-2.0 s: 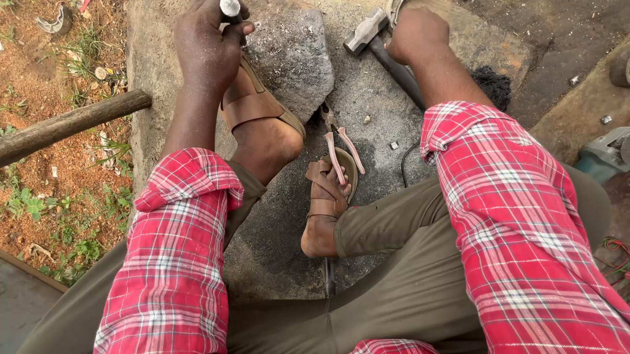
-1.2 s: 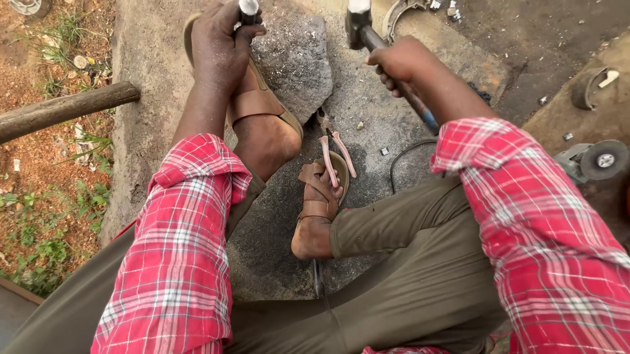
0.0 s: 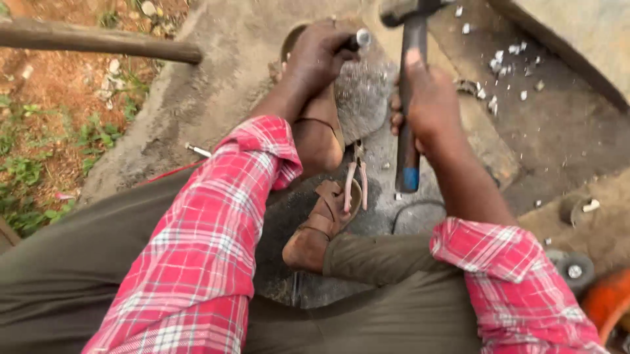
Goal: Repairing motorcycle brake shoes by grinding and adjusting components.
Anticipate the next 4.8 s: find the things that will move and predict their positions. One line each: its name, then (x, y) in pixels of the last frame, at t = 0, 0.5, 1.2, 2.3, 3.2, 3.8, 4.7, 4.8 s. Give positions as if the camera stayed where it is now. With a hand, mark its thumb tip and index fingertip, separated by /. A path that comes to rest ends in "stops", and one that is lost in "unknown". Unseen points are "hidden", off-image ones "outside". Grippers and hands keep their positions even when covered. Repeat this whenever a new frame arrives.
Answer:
steel hammer with blue-tipped handle: (413, 69) (376, 91) (408, 71) (429, 79) (363, 81) (346, 93) (386, 56) (361, 75)
steel chisel: (356, 41) (334, 37) (328, 31) (330, 35) (313, 43) (315, 41) stops
left hand: (351, 59)/(351, 44) (343, 48)/(340, 37) (338, 51)/(333, 36) (336, 45)/(334, 37) (317, 48)/(315, 36) (312, 57)/(313, 45) (329, 51)/(327, 44) (323, 53)/(322, 44)
right hand: (410, 48)/(394, 82) (364, 74)/(372, 96) (403, 41)/(392, 76) (425, 35)/(407, 70) (354, 72)/(356, 103) (329, 83)/(343, 94) (375, 64)/(376, 66) (350, 74)/(361, 87)

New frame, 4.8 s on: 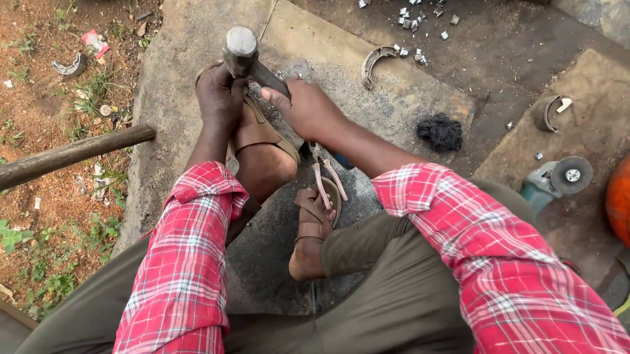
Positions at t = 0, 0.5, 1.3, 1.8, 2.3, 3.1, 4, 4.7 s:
steel hammer with blue-tipped handle: (276, 88) (282, 91) (88, 100) (181, 79) (222, 73) (292, 100) hidden (303, 79)
steel chisel: (237, 68) (236, 67) (234, 64) (236, 65) (235, 66) (225, 65) (240, 82) (248, 82)
curved metal brake shoe: hidden hidden hidden hidden hidden (250, 80) (359, 82) (380, 94)
left hand: (248, 78)/(244, 70) (251, 77)/(244, 72) (246, 69)/(240, 60) (246, 67)/(243, 61) (249, 68)/(245, 61) (243, 63)/(238, 57) (259, 78)/(253, 77) (276, 85)/(272, 79)
right hand: (260, 91)/(282, 99) (264, 96)/(291, 103) (241, 64)/(253, 58) (257, 62)/(264, 64) (249, 81)/(278, 85) (297, 90)/(309, 106) (318, 108)/(335, 101) (383, 94)/(384, 102)

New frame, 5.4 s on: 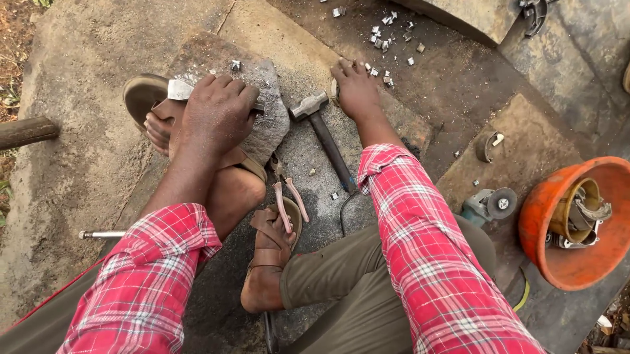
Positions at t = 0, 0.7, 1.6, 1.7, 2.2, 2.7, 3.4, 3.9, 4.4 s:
steel hammer with blue-tipped handle: (323, 135) (323, 135) (323, 135) (323, 135) (323, 135) (323, 135) (339, 143) (300, 196) hidden
steel chisel: (215, 97) (218, 90) (153, 55) (151, 50) (198, 60) (222, 59) (229, 65) (233, 68) (235, 63)
curved metal brake shoe: (337, 84) (289, 51) (209, 103) (204, 105) hidden hidden hidden hidden hidden
left hand: (250, 111)/(247, 99) (245, 87)/(239, 79) (182, 55)/(168, 54) (169, 53)/(154, 37) (229, 45)/(233, 55) (235, 60)/(235, 61) (239, 71)/(235, 65) (242, 73)/(236, 62) (246, 77)/(238, 60)
right hand: (349, 87)/(334, 62) (285, 60)/(292, 38) (224, 91)/(231, 72) (214, 92)/(225, 82) (296, 65)/(303, 67) (330, 102)/(341, 102) (320, 132)/(338, 119) (310, 96)/(315, 96) (281, 109)/(286, 137)

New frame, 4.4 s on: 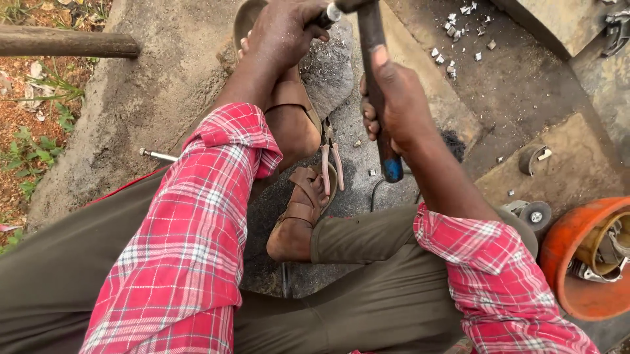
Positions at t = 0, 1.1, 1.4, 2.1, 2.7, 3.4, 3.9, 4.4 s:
steel hammer with blue-tipped handle: (377, 69) (479, 103) (347, 88) (406, 80) (401, 96) (409, 85) stops
steel chisel: (325, 17) (322, 33) hidden hidden (314, 40) (369, 129) (374, 135) (374, 135)
left hand: (329, 34)/(326, 16) (318, 44)/(316, 26) (303, 31)/(310, 29) unknown
right hand: (383, 56)/(366, 91) (456, 78)/(400, 91) (372, 75)/(353, 113) (431, 42)/(396, 78) (364, 108)/(388, 71) (371, 88)/(384, 90) (363, 102)/(358, 107) (513, 61)/(501, 64)

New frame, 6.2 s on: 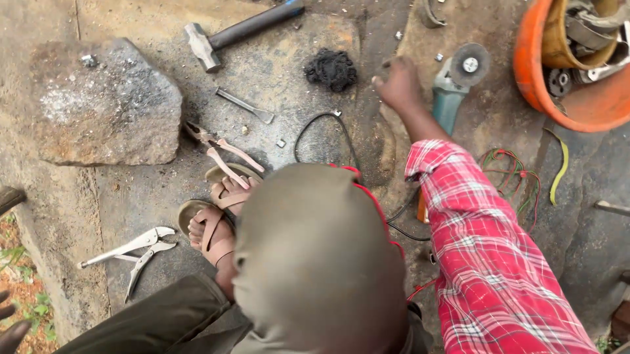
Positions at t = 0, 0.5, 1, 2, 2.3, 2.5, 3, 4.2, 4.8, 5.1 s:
curved metal brake shoe: (429, 12) (410, 31) (393, 47) (189, 252) outside outside outside outside outside outside
silver locking pliers: (136, 251) (136, 251) (142, 266) outside (75, 294) (33, 294) (130, 205) (127, 258) (86, 260) (84, 252)
left hand: (65, 308)/(45, 278) (107, 331)/(96, 319) (123, 281)/(113, 270) outside outside/(100, 329) outside/(75, 337) outside outside outside outside

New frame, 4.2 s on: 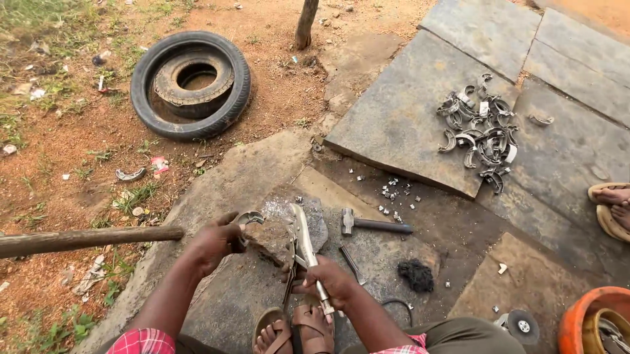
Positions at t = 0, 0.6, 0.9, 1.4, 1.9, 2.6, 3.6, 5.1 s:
curved metal brake shoe: (246, 219) (280, 194) (284, 196) (278, 188) (275, 185) hidden hidden (251, 180)
silver locking pliers: (306, 254) (298, 240) (294, 238) (296, 223) (300, 227) (258, 211) (262, 210) (277, 248)
left hand: (240, 227)/(242, 222) (263, 196)/(270, 192) (266, 195)/(273, 192) (262, 194)/(271, 190) (286, 192)/(282, 186) (221, 172)/(219, 175) (218, 174)/(220, 177) (221, 167)/(229, 169)
right hand: (307, 277)/(291, 256) (307, 285)/(287, 264) (298, 280)/(287, 264) (283, 254)/(288, 258) (284, 255)/(288, 260) (295, 257)/(286, 268) (315, 238)/(309, 268) (273, 293)/(250, 264)

